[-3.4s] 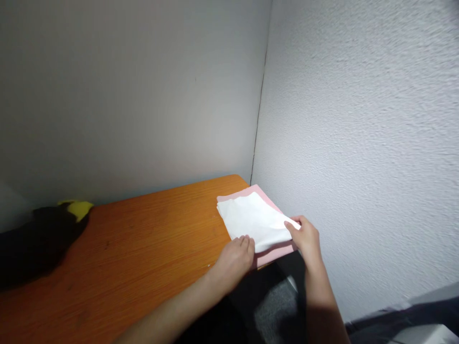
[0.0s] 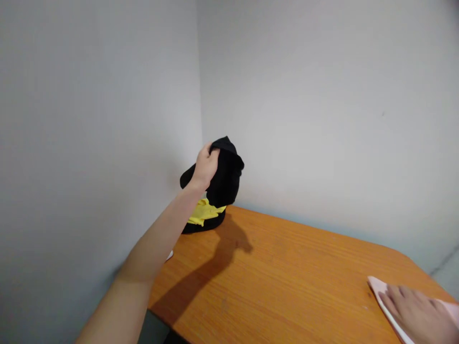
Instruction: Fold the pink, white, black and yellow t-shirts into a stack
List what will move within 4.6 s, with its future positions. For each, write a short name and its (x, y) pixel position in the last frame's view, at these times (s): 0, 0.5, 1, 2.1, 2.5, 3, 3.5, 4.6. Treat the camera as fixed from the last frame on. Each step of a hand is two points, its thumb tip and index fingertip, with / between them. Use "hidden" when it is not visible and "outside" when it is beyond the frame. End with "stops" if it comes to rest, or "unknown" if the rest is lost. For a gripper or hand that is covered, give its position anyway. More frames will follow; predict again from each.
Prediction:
black t-shirt with heart print: (222, 174) (276, 270) (307, 284) (280, 301) (281, 301) (281, 299) (281, 306) (285, 308)
left hand: (216, 147)/(221, 147) (273, 230)/(271, 221) (242, 234)/(239, 222) (268, 250)/(265, 236) (272, 241)/(269, 238) (274, 246)/(276, 237) (275, 246)/(275, 235) (274, 262)/(271, 248)

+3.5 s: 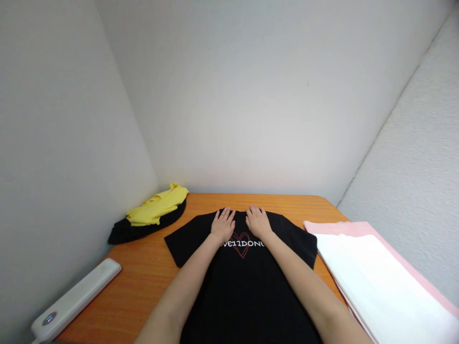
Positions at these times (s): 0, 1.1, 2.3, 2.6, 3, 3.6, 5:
black t-shirt with heart print: (244, 272) (245, 275) (245, 275) (245, 275) (245, 275) (245, 275) (231, 282)
left hand: (235, 223)/(235, 213) (234, 238)/(232, 226) (225, 259)/(221, 241) (225, 260)/(221, 242) (224, 260)/(222, 242) outside outside
right hand: (246, 218)/(245, 212) (254, 238)/(258, 223) (269, 281)/(272, 252) (270, 281)/(272, 253) (270, 282)/(272, 254) (286, 212)/(286, 210) (218, 214)/(222, 207)

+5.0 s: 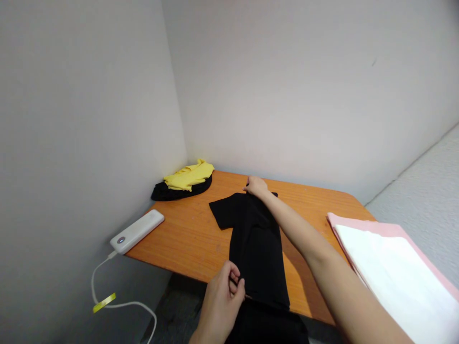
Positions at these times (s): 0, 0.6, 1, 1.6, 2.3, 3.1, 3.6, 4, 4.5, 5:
left hand: (243, 281)/(242, 281) (232, 274)/(232, 273) (228, 272)/(228, 273) (226, 265)/(227, 270) (261, 269)/(264, 263) unknown
right hand: (245, 190)/(249, 185) (250, 203)/(254, 203) (226, 193)/(230, 198) (266, 192)/(269, 191) (278, 191)/(277, 189) (272, 191)/(272, 192) (247, 207)/(251, 192) (244, 212)/(249, 196) (249, 213)/(250, 194) (245, 225)/(251, 196)

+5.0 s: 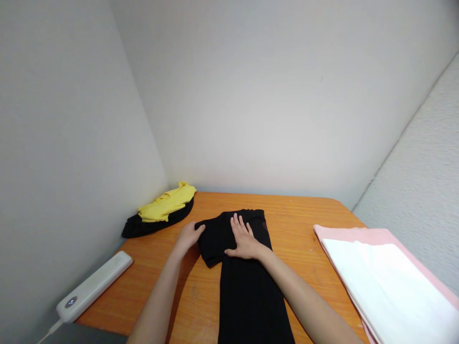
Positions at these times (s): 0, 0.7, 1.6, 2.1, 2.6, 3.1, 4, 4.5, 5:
left hand: (204, 225)/(203, 228) (244, 222)/(241, 224) (248, 256)/(249, 238) (244, 258)/(250, 241) (245, 260)/(252, 243) (243, 264)/(251, 242) (242, 259)/(251, 243) (230, 245)/(237, 233) (234, 247)/(233, 230)
right hand: (227, 254)/(231, 219) (225, 254)/(224, 229) (233, 233)/(231, 234) (241, 220)/(241, 221) (224, 215)/(230, 213) (222, 208)/(227, 214) (243, 226)/(245, 214) (245, 224)/(242, 212) (232, 242)/(237, 223)

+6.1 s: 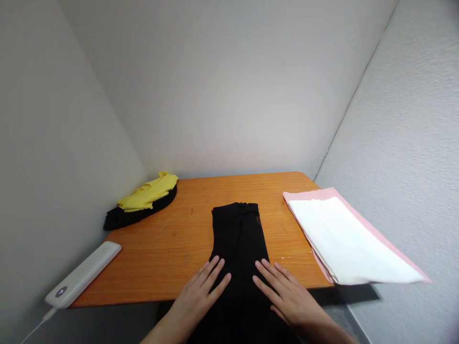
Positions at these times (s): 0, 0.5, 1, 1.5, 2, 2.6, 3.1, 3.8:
black t-shirt with heart print: (240, 260) (239, 259) (237, 237) (235, 235) (236, 233) (290, 232) (342, 241) (340, 235)
left hand: (207, 288)/(232, 278) (213, 303)/(231, 279) (220, 230)/(215, 239) (223, 217)/(213, 225) (227, 218)/(216, 228) (277, 212)/(260, 206) (330, 222)/(305, 208) (361, 248)/(346, 223)
right hand: (273, 306)/(253, 281) (277, 299)/(255, 287) (257, 235)/(260, 247) (245, 235)/(252, 218) (242, 238)/(252, 223) (323, 231)/(324, 233) (373, 239)/(382, 243) (358, 234)/(355, 218)

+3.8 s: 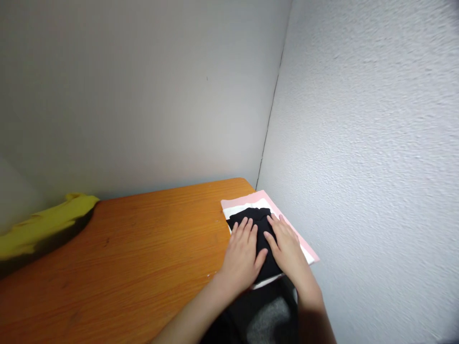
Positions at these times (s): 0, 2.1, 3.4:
yellow t-shirt: hidden (123, 234) (109, 323)
left hand: (264, 251)/(257, 228) (54, 204)/(68, 215) outside
right hand: (267, 236)/(268, 220) (169, 264)/(172, 236) outside/(17, 217)

